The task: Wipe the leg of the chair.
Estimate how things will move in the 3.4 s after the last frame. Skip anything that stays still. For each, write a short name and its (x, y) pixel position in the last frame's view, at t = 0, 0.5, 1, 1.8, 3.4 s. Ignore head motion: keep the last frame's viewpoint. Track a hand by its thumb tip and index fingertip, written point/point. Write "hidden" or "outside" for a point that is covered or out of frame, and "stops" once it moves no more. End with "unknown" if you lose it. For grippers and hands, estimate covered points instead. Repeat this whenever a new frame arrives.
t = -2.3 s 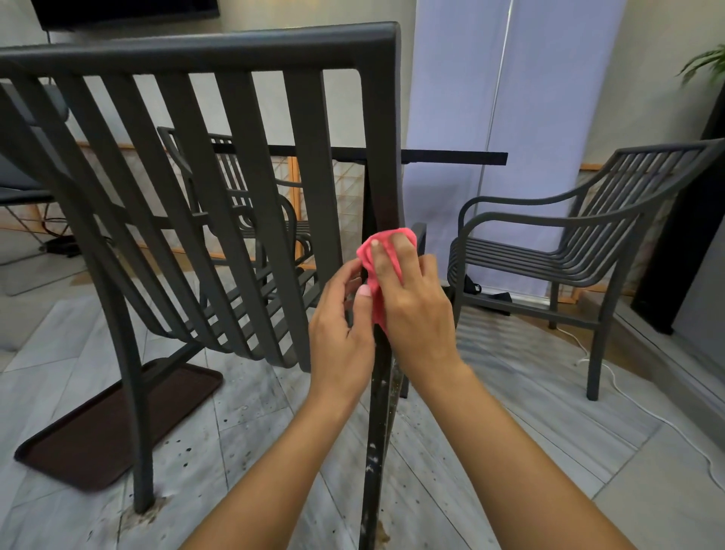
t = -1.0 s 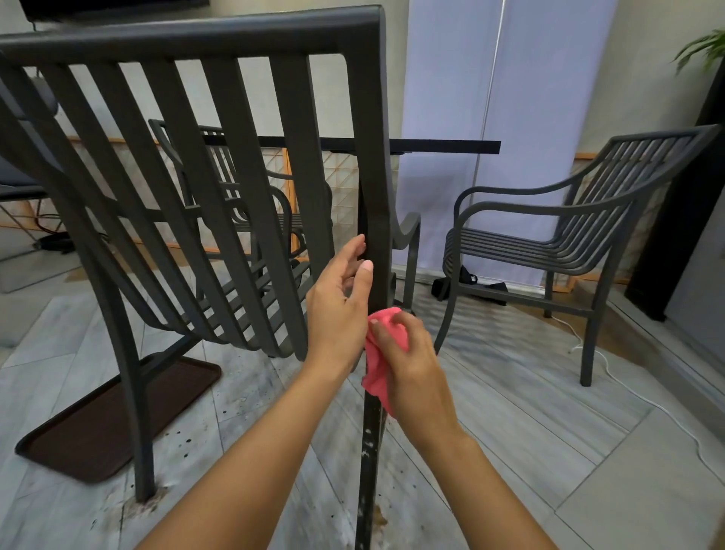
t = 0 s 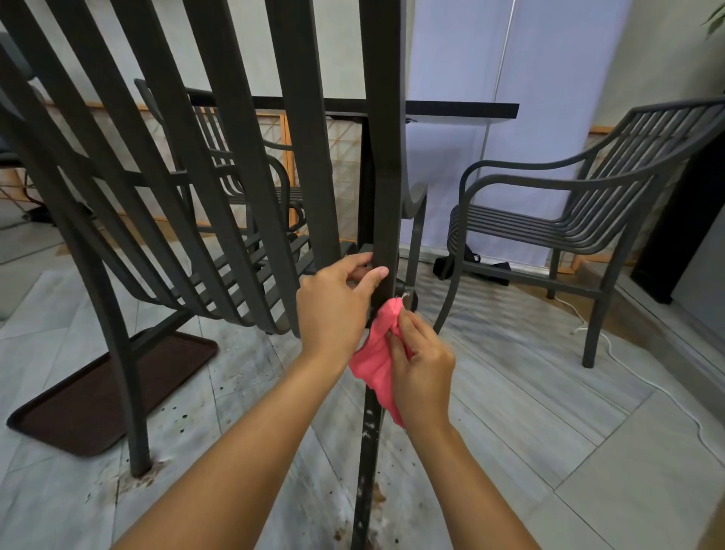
pink cleaning cloth: (377, 357) (377, 385) (383, 335) (377, 342) (373, 369)
left hand: (383, 264)/(374, 249) (384, 264)/(375, 250) (363, 248)/(378, 258) (364, 281)/(372, 272) (372, 306)/(372, 307)
right hand: (391, 328)/(393, 301) (393, 352)/(384, 337) (384, 331)/(389, 303) (366, 346)/(376, 320) (377, 351)/(380, 324)

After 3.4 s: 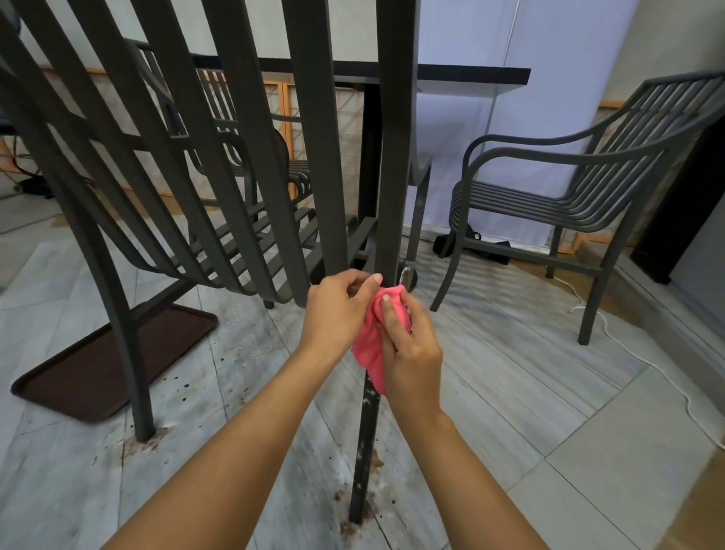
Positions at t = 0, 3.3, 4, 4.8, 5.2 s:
pink cleaning cloth: (376, 335) (364, 427) (363, 420) (356, 450) (363, 489)
left hand: (376, 272)/(376, 274) (383, 327)/(372, 330) (372, 357)/(371, 363) (373, 358)/(369, 367) (373, 358)/(368, 370)
right hand: (381, 317)/(384, 291) (352, 414)/(353, 411) (373, 389)/(386, 374) (376, 416)/(374, 417) (387, 448)/(396, 454)

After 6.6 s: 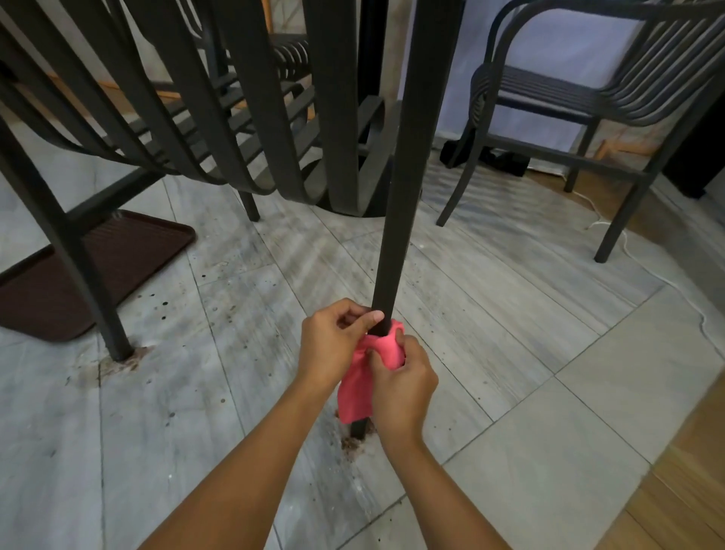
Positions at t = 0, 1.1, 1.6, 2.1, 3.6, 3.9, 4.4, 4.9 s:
pink cleaning cloth: (365, 370) (368, 413) (366, 401) (359, 408) (352, 393) (348, 400) (343, 428) (348, 445)
left hand: (381, 312)/(378, 317) (367, 339)/(366, 336) (371, 342)/(372, 343) (370, 340)/(370, 347) (363, 335)/(371, 336) (366, 334)/(369, 335) (366, 334)/(367, 333) (364, 336)/(368, 339)
right hand: (370, 347)/(389, 327) (377, 387)/(384, 371) (374, 365)/(381, 345) (375, 372)/(377, 363) (363, 356)/(380, 346) (361, 364)/(374, 362) (360, 398)/(362, 400) (363, 409)/(363, 411)

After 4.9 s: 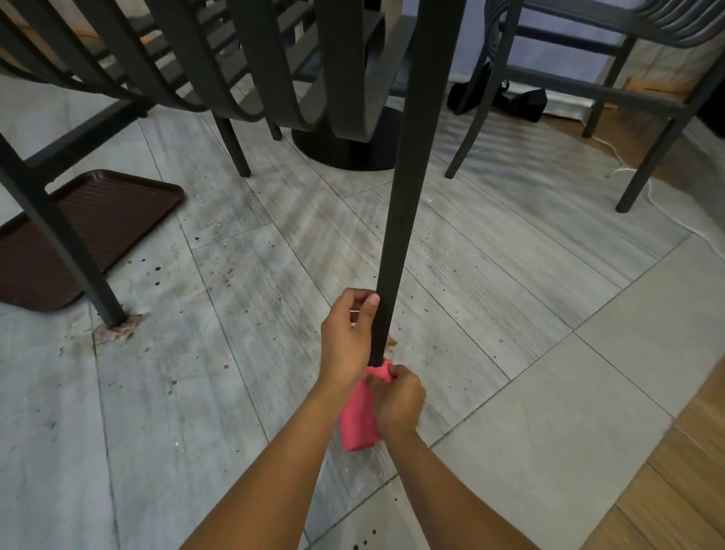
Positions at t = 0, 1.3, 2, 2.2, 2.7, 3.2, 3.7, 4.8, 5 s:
pink cleaning cloth: (360, 408) (366, 406) (359, 419) (368, 418) (417, 401) (541, 283) (590, 148) (442, 193) (429, 217)
left hand: (374, 293)/(380, 296) (396, 315)/(376, 317) (393, 325)/(378, 318) (394, 332)/(377, 310) (400, 342)/(384, 323) (532, 259)/(488, 231) (590, 135)/(544, 138) (441, 239)/(425, 218) (426, 231)/(390, 207)
right hand: (374, 371)/(374, 373) (380, 368)/(375, 373) (376, 387)/(372, 382) (385, 381)/(378, 377) (421, 378)/(414, 346) (542, 255)/(511, 215) (575, 149)/(543, 117) (445, 197)/(424, 168) (423, 202)/(398, 179)

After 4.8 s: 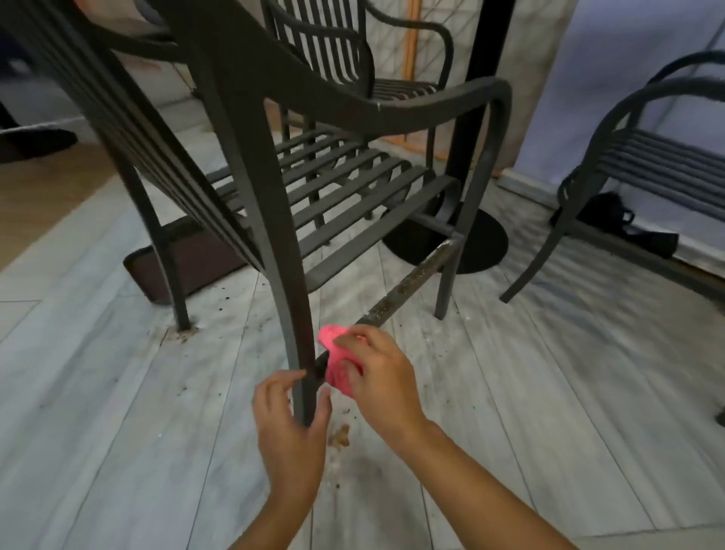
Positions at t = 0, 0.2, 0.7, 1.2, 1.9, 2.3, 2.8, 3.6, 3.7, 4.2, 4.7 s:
pink cleaning cloth: (338, 355) (325, 369) (328, 358) (334, 352) (354, 335) (377, 327) (358, 332) (365, 323) (365, 323) (387, 304) (396, 297)
left hand: (328, 390)/(307, 372) (325, 377)/(295, 350) (311, 373)/(302, 352) (313, 374)/(299, 351) (314, 371)/(296, 351) (348, 379)/(332, 356) (341, 366)/(346, 328) (350, 360)/(350, 338) (350, 360)/(350, 338) (347, 362)/(349, 340) (349, 366)/(349, 339)
right hand: (338, 359)/(332, 331) (322, 355)/(313, 331) (319, 374)/(308, 356) (336, 384)/(319, 356) (353, 363)/(339, 332) (374, 331)/(371, 319) (359, 326)/(350, 316) (376, 350)/(361, 323) (377, 350)/(362, 322) (400, 329)/(385, 299) (404, 306)/(394, 283)

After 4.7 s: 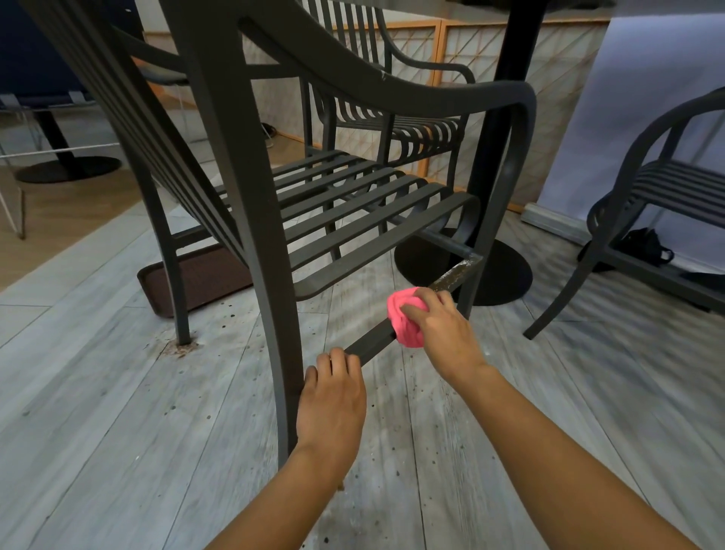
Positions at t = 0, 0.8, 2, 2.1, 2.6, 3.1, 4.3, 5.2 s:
pink cleaning cloth: (404, 314) (410, 294) (436, 277) (439, 275) (467, 256) (441, 273) (474, 251) (456, 256)
left hand: (345, 388)/(347, 356) (389, 344)/(387, 310) (390, 336)/(392, 309) (393, 334)/(393, 309) (435, 302)/(432, 283) (435, 302)/(442, 281) (441, 293)/(439, 278) (441, 294)/(438, 277)
right hand: (413, 324)/(403, 299) (419, 305)/(408, 285) (446, 297)/(436, 270) (453, 292)/(442, 268) (463, 261)/(468, 241) (447, 294)/(433, 270) (484, 254)/(486, 231) (470, 267)/(466, 240)

